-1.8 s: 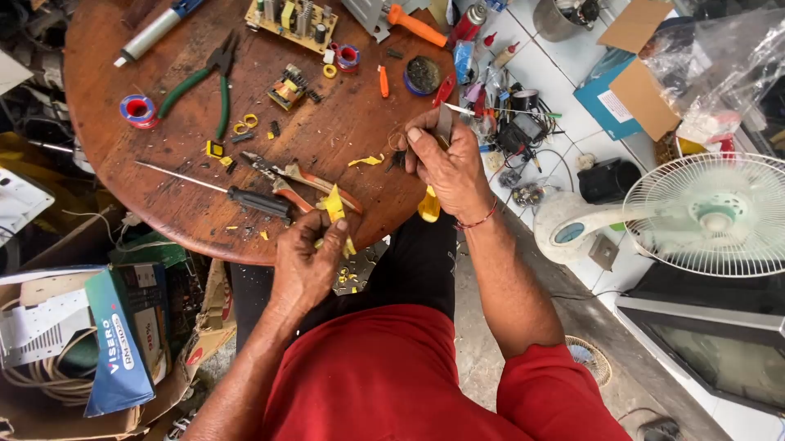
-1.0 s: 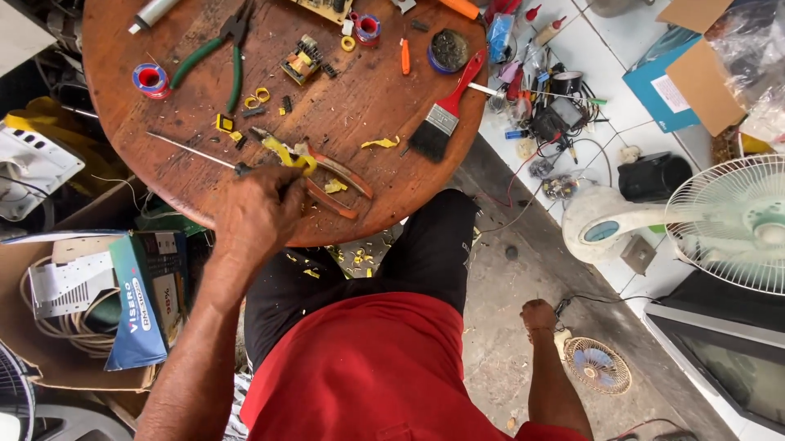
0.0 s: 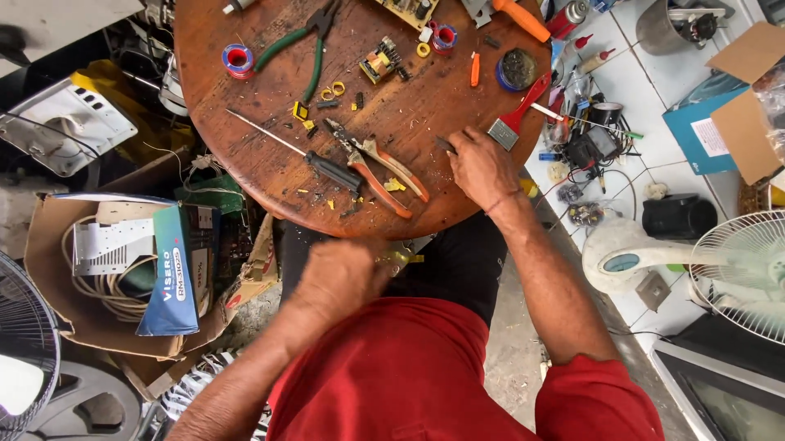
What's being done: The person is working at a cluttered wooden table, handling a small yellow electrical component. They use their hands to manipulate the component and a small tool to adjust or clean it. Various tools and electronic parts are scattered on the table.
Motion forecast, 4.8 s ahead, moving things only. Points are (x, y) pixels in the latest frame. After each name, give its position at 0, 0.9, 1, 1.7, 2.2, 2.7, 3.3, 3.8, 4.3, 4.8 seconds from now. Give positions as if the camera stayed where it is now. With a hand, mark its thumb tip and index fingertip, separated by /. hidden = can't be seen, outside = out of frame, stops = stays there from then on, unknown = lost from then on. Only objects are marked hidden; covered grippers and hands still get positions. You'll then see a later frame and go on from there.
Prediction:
yellow utility knife: (493, 170) (397, 109) (393, 109) (442, 151) (462, 214) (417, 121) (465, 199) (470, 221) (492, 259) (449, 102)
yellow tape ring: (337, 88) hidden hidden (396, 129) hidden hidden hidden hidden hidden hidden
yellow tape ring: (328, 94) hidden hidden (398, 140) hidden hidden hidden hidden hidden hidden
left hand: (391, 274)/(378, 261) (308, 115)/(299, 110) (304, 107)/(301, 111) (312, 136)/(309, 120) (311, 130)/(311, 122) (367, 217)/(369, 209) (387, 241)/(373, 232) (369, 220)/(363, 207) (402, 272)/(399, 269) (355, 271)/(352, 259)
right hand: (448, 162)/(447, 148) (329, 110)/(328, 90) (330, 108)/(323, 81) (398, 132)/(399, 135) (426, 209)/(418, 200) (354, 123)/(349, 108) (394, 208)/(388, 189) (410, 220)/(401, 200) (426, 259)/(422, 255) (400, 75)/(404, 68)

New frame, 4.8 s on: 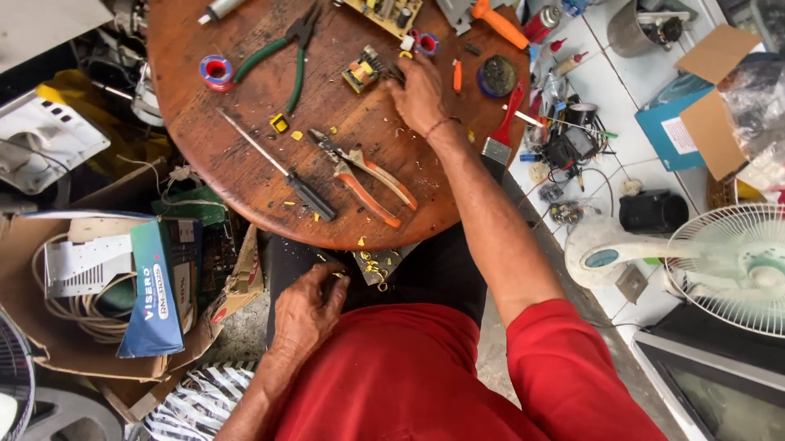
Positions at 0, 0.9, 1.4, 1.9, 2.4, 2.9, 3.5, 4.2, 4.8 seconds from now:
yellow utility knife: (432, 108) (591, 203) (556, 148) (512, 276) (495, 344) (453, 259) (376, 239) hidden hidden
small yellow transformer coil: hidden (333, 213) (320, 221) (305, 229) (331, 180) (341, 196) (364, 211) (379, 221) (379, 226)
white cigarette: (529, 119) (529, 119) (516, 199) (490, 373) hidden hidden hidden hidden hidden
left hand: (344, 281)/(341, 269) (355, 198)/(350, 188) (343, 265)/(344, 256) (313, 246)/(308, 216) (333, 198)/(316, 176) (351, 213)/(328, 185) (371, 227)/(356, 198) (382, 232)/(371, 211) (378, 234)/(378, 208)
right hand: (382, 82)/(386, 75) (588, 192)/(585, 187) (514, 132)/(521, 120) (501, 364)/(536, 387) (500, 416)/(531, 404) (439, 286)/(445, 217) (382, 243)/(377, 203) (410, 235)/(390, 211) (419, 233)/(400, 210)

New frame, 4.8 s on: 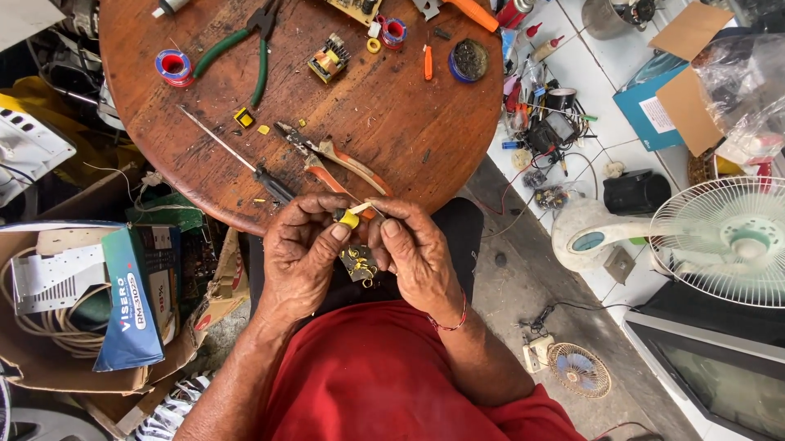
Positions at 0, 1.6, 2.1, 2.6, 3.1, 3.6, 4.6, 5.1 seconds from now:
yellow utility knife: hidden (503, 328) (542, 312) (527, 163) (521, 119) (534, 124) (499, 71) (482, 39)
small yellow transformer coil: (348, 219) (337, 199) (282, 227) (275, 241) (287, 249) (287, 240) (304, 251) (295, 260)
white cigarette: hidden hidden hidden (464, 126) (471, 107) (476, 92) (434, 51) (414, 33)
left hand: (347, 227)/(346, 201) (343, 208)/(331, 196) (281, 232)/(276, 226) (268, 244)/(258, 236) (279, 254)/(271, 246) (281, 248)/(272, 237) (296, 257)/(291, 244) (289, 265)/(284, 254)
right hand: (390, 225)/(370, 202) (508, 420)/(537, 398) (555, 411)/(574, 389) (473, 145)/(480, 140) (477, 100)/(478, 93) (517, 117)/(521, 116) (446, 63)/(448, 59) (420, 31)/(426, 39)

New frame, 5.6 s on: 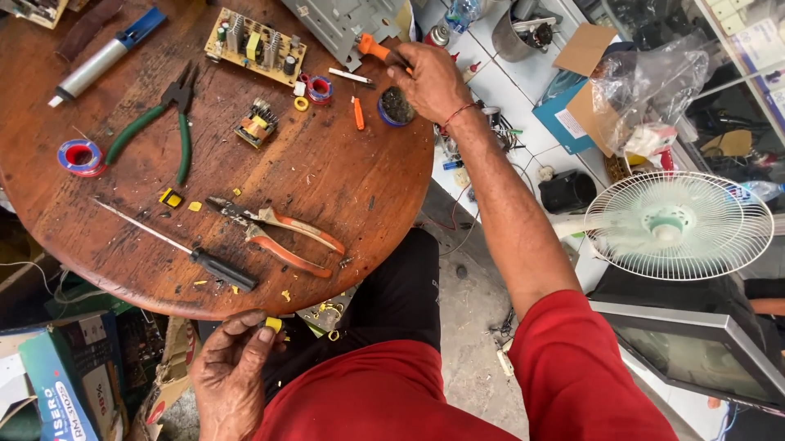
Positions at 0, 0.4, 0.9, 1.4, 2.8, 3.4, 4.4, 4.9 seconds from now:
yellow utility knife: (420, 76) (417, 80) (407, 84) (406, 88) outside (217, 398) (190, 408) (196, 391)
small yellow transformer coil: (273, 323) (274, 326) (274, 329) (270, 330) outside (104, 405) (121, 415) (127, 420)
white cigarette: (350, 76) (343, 72) (341, 85) (344, 88) (325, 118) stops
left hand: (266, 334)/(255, 325) (267, 335)/(261, 322) (267, 337)/(264, 321) (264, 337)/(261, 321) outside/(54, 411) (110, 411)/(103, 364) (147, 413)/(103, 405) (140, 417)/(111, 394)
right hand: (389, 70)/(397, 78) (363, 76)/(361, 75) (357, 88)/(351, 85) (356, 79)/(364, 82) outside (160, 435)/(100, 415) outside/(120, 399) (136, 430)/(118, 416)

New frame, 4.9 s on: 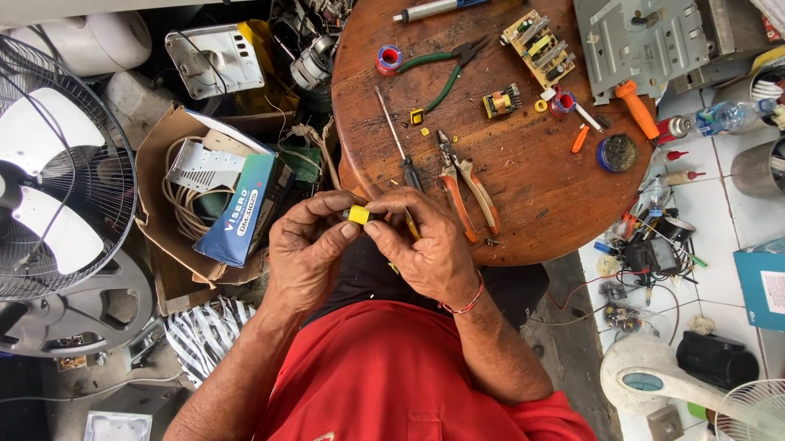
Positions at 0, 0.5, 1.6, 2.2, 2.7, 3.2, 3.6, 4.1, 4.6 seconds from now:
yellow utility knife: (411, 225) (401, 236) (417, 254) (418, 259) stops
small yellow transformer coil: (358, 214) (358, 215) (351, 216) (347, 215) stops
left hand: (358, 221)/(350, 198) (360, 220)/(352, 196) (356, 221)/(350, 199) (331, 228)/(345, 196) (356, 228)/(350, 191) (356, 232)/(345, 198) (356, 232)/(347, 198) (347, 228)/(347, 193) (334, 226)/(345, 196)
right hand: (368, 221)/(368, 204) (366, 224)/(365, 209) (373, 246)/(361, 204) (364, 250)/(355, 212) (362, 252)/(351, 219) (359, 253)/(349, 220) (357, 253)/(347, 222) (368, 253)/(359, 223) (364, 255)/(356, 224)

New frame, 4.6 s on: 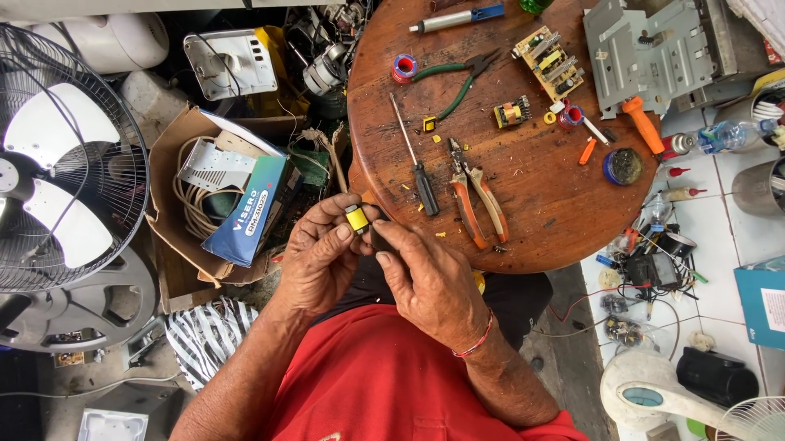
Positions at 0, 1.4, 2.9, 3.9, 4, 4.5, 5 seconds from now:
yellow utility knife: (429, 262) (404, 256) (412, 254) (407, 263) (408, 263) (426, 250) (442, 265)
small yellow transformer coil: (357, 219) (366, 229) (370, 232) (372, 229) (372, 229) (379, 229) (367, 222)
left hand: (348, 226)/(359, 197) (363, 230)/(355, 216) (366, 236)/(354, 218) (367, 231)/(363, 217) (368, 232)/(362, 217) (375, 233)/(370, 212) (361, 226)/(362, 208)
right hand: (380, 254)/(373, 223) (381, 239)/(380, 239) (385, 236)/(382, 234) (385, 238)/(378, 241) (386, 238)/(380, 240) (390, 237)/(395, 229) (394, 254)/(385, 226)

